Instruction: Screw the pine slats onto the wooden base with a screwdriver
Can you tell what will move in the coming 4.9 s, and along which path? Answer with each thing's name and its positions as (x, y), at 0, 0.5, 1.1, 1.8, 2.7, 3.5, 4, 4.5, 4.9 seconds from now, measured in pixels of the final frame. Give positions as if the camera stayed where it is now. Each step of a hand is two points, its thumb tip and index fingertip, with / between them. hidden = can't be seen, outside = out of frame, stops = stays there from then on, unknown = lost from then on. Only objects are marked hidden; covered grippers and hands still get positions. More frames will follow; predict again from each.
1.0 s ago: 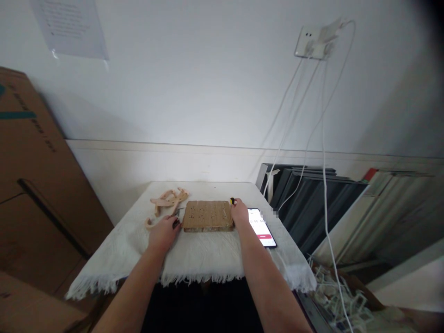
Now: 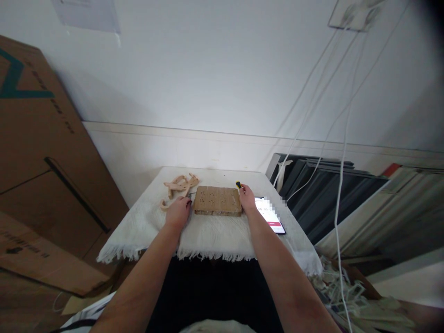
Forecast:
curved pine slat with holes: (177, 199) (177, 199) (178, 197) (184, 189) (189, 184) (199, 192) (203, 194) stops
left hand: (189, 203)/(191, 202) (182, 200)/(181, 196) (181, 202)/(179, 203) (187, 198)/(190, 196) (185, 189)/(186, 189) (200, 191)/(202, 196) (203, 196)/(205, 190) (204, 198)/(207, 192) (201, 190)/(204, 188)
right hand: (242, 188)/(240, 185) (242, 188)/(240, 185) (242, 189)/(240, 185) (242, 189)/(245, 183) (241, 188)/(240, 184) (230, 193)/(233, 196) (232, 193)/(235, 195) stops

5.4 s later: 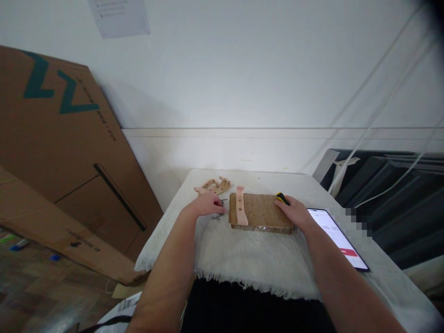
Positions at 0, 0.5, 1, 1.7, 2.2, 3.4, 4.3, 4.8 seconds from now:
yellow and black screwdriver: (283, 199) (283, 199) (282, 199) (282, 199) (283, 198) (283, 199) (299, 188) (245, 177)
left hand: (224, 211)/(220, 212) (221, 214)/(220, 215) (226, 195)/(224, 198) (235, 195)/(236, 195) (238, 194)/(236, 194) (241, 199)/(241, 201) (238, 198)/(237, 200) (236, 201)/(242, 194)
right hand: (276, 201)/(277, 202) (276, 201)/(277, 202) (276, 200)/(277, 203) (275, 200)/(277, 203) (276, 199)/(277, 203) (275, 199)/(278, 203) (293, 188)/(292, 194) (241, 177)/(238, 173)

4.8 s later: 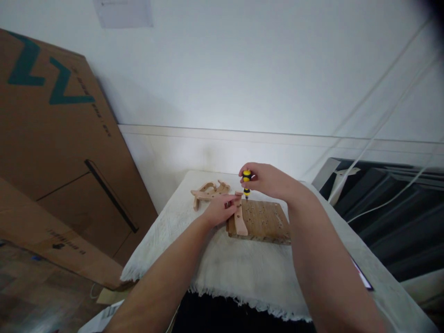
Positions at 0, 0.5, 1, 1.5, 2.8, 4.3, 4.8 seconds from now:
yellow and black screwdriver: (247, 183) (253, 191) (253, 186) (249, 191) stops
left hand: (236, 207)/(242, 199) (241, 207)/(241, 211) (240, 205)/(240, 210) (241, 205)/(241, 209) (240, 206)/(240, 210) (244, 211)/(239, 214) (244, 210)/(236, 215)
right hand: (243, 183)/(240, 178) (257, 194)/(254, 189) (256, 188)/(254, 186) (254, 190)/(251, 188) (243, 179)/(249, 184) (250, 185)/(250, 187) (249, 185)/(248, 187)

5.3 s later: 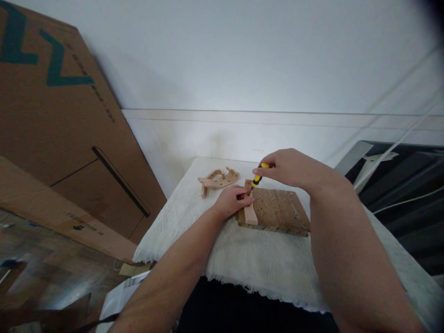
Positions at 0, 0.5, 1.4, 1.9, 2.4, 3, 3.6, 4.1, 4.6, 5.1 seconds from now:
left hand: (254, 199)/(246, 203) (254, 199)/(249, 201) (254, 200)/(250, 203) (254, 200)/(250, 201) (254, 199)/(249, 202) (254, 199)/(245, 204) (254, 199)/(246, 204) (254, 200)/(247, 204) (249, 205)/(254, 200) (248, 206)/(254, 198)
right hand: (255, 169)/(262, 175) (269, 167)/(269, 172) (267, 169)/(266, 172) (268, 168)/(266, 166) (266, 164)/(265, 164) (264, 161)/(265, 164) (261, 163)/(258, 162) (263, 166)/(264, 166) stops

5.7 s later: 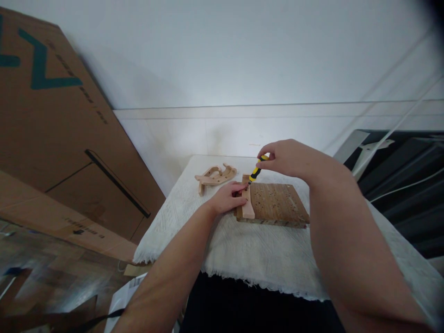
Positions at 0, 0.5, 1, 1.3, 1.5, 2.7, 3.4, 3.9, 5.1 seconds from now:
right hand: (256, 161)/(259, 161) (256, 160)/(261, 165) (255, 163)/(261, 165) (258, 164)/(257, 168) (255, 163)/(264, 170) (260, 160)/(256, 159) (259, 164)/(253, 159) (257, 164)/(262, 167) (262, 163)/(257, 162)

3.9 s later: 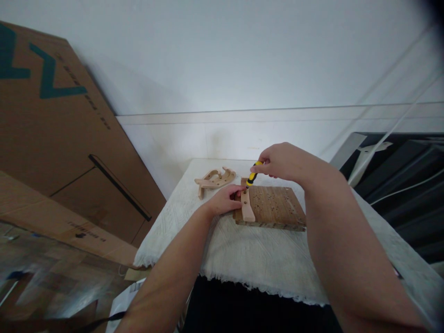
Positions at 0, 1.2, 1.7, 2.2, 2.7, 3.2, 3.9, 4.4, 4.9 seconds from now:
right hand: (254, 168)/(259, 171) (259, 166)/(254, 166) (255, 167)/(254, 171) (254, 163)/(253, 167) (253, 164)/(252, 166) (255, 166)/(256, 167) (255, 169)/(255, 170) (256, 167)/(252, 166) (254, 169)/(252, 167)

